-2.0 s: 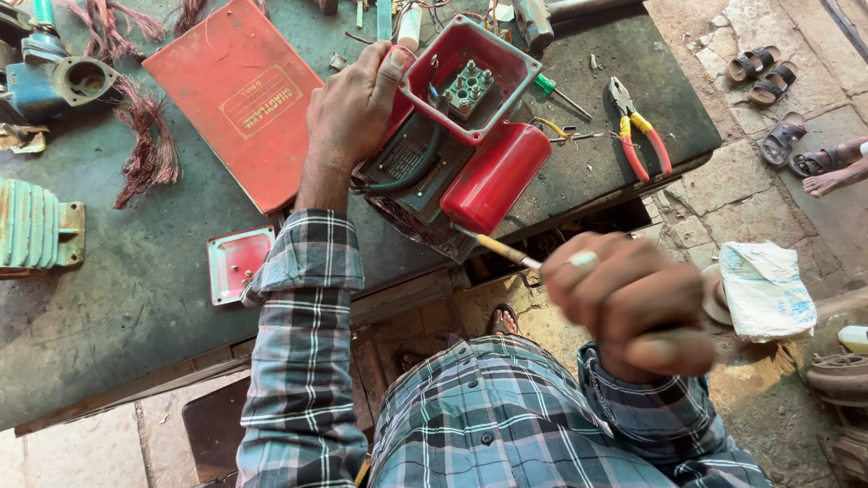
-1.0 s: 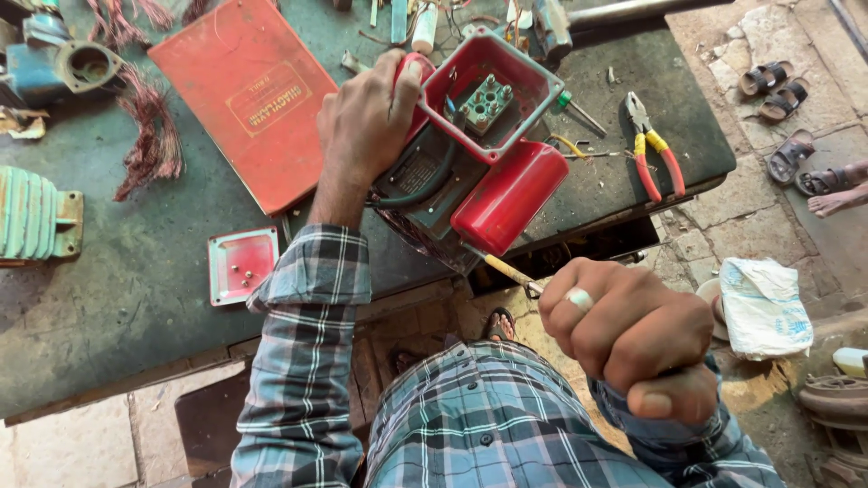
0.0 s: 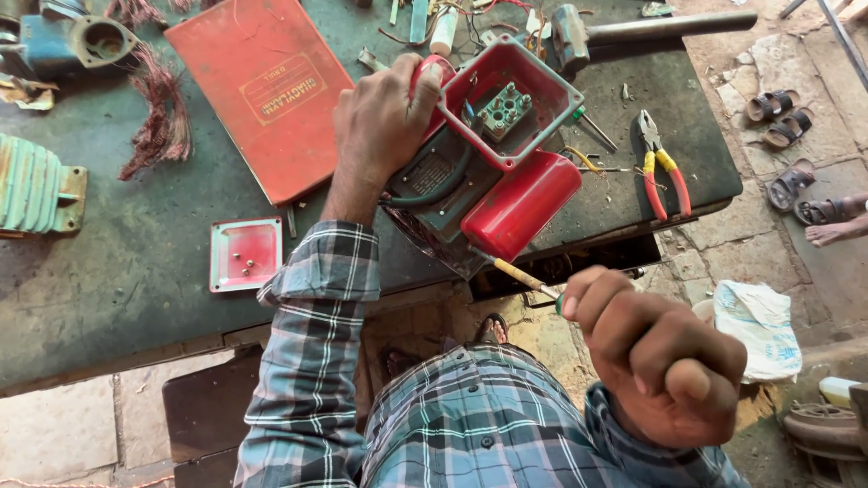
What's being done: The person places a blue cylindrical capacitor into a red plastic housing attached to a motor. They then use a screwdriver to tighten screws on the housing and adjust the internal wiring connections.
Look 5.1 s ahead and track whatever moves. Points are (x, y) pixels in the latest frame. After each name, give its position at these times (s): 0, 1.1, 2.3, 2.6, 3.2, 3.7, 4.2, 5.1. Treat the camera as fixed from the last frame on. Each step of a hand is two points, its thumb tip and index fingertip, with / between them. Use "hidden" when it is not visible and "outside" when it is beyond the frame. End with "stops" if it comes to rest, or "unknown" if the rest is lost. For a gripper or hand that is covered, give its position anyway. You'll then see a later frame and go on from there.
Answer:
large green-handled screwdriver with taped shaft: (560, 300) (574, 297) (566, 314) (570, 310) (582, 302) (574, 315) (570, 325) (567, 318)
left hand: (432, 67)/(421, 71) (431, 69)/(415, 67) (478, 259)/(466, 241) (479, 253)/(469, 235) (478, 251)/(472, 235) stops
right hand: (690, 372)/(647, 378) (721, 417)/(661, 362) (655, 373)/(692, 346) (676, 361)/(710, 331) (666, 382)/(697, 375) (672, 380)/(683, 362) (627, 376)/(652, 350) (646, 393)/(653, 352)

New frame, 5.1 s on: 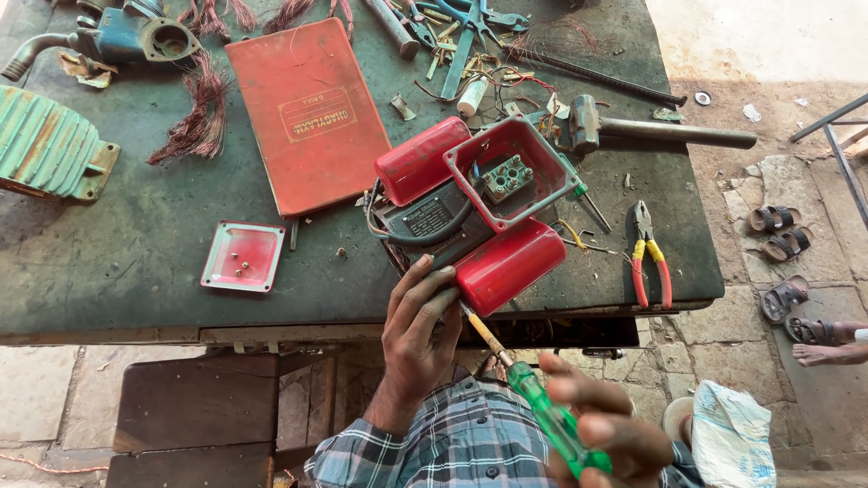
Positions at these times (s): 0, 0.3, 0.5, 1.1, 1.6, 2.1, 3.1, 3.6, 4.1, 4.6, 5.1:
large green-handled screwdriver with taped shaft: (523, 380) (553, 382) (586, 384) (591, 384) (592, 383) (581, 381) (680, 347) (715, 327) (688, 334) (655, 352) (654, 368)
right hand: (583, 469)/(594, 430) (651, 440)/(593, 389) (696, 436)/(647, 396) (696, 422)/(649, 390) (712, 428)/(649, 389) (705, 418)/(637, 382) (797, 376)/(736, 350) (830, 350)/(775, 328) (823, 348)/(746, 322) (799, 391)/(724, 358) (793, 412)/(723, 376)

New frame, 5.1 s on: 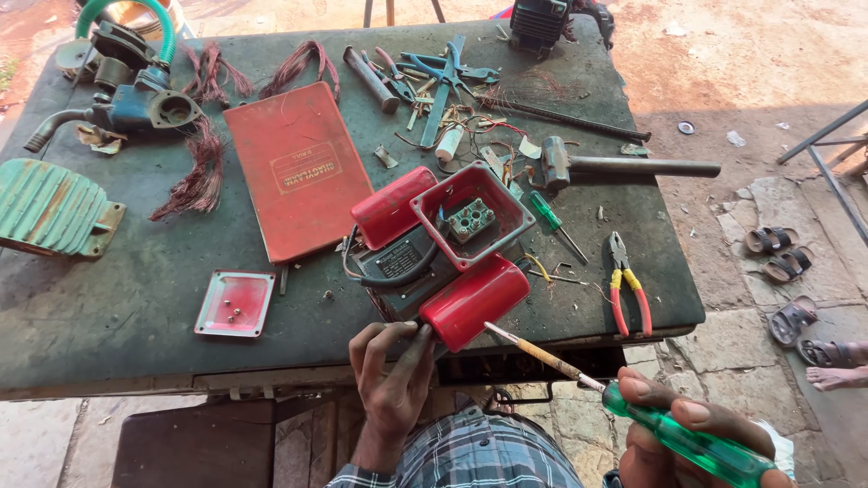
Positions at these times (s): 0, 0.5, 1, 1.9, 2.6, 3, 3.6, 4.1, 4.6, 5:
large green-handled screwdriver with taped shaft: (616, 396) (618, 404) (616, 401) (620, 402) (657, 361) (639, 314) (625, 292) (612, 300) (598, 285) (579, 302)
right hand: (746, 434)/(680, 401) (731, 441)/(682, 410) (747, 436)/(681, 402) (749, 439)/(682, 406) (731, 433)/(744, 377) (651, 344)/(744, 345) (633, 330)/(709, 313) (672, 386)/(674, 355) (703, 340)/(671, 365) (662, 378)/(648, 378)

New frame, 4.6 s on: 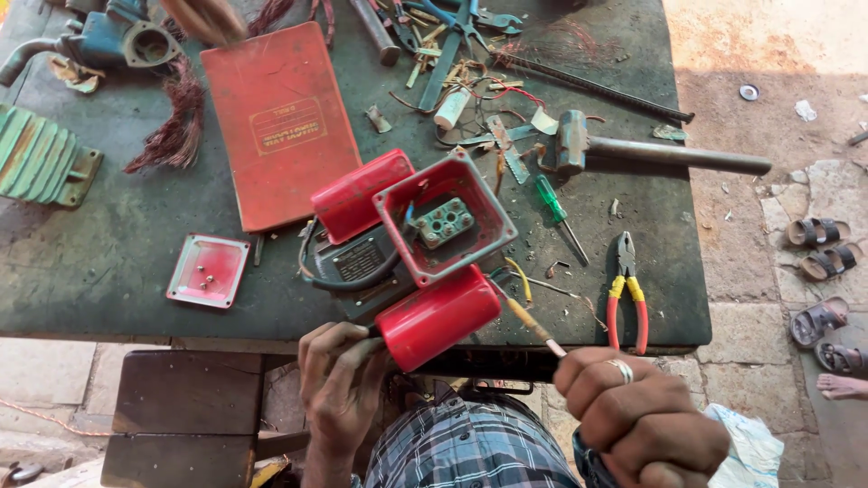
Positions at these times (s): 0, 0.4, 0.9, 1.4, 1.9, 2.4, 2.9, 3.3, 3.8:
large green-handled screwdriver with taped shaft: (559, 351) (534, 366) (532, 354) (526, 362) (526, 378) (535, 374) (544, 380) (566, 395) (576, 385)
left hand: (388, 347)/(376, 337) (393, 349)/(383, 337) (389, 349)/(375, 340) (364, 356)/(348, 349) (281, 348)/(280, 342) (314, 350)/(317, 344) (448, 365)/(413, 310) (429, 365)/(410, 309) (431, 360)/(408, 306)
right hand: (663, 472)/(627, 463) outside/(597, 472) (610, 485)/(613, 461) (610, 481)/(596, 463) outside/(593, 429) (600, 465)/(618, 421) (606, 454)/(609, 442) (586, 487)/(607, 446) (614, 457)/(619, 437)

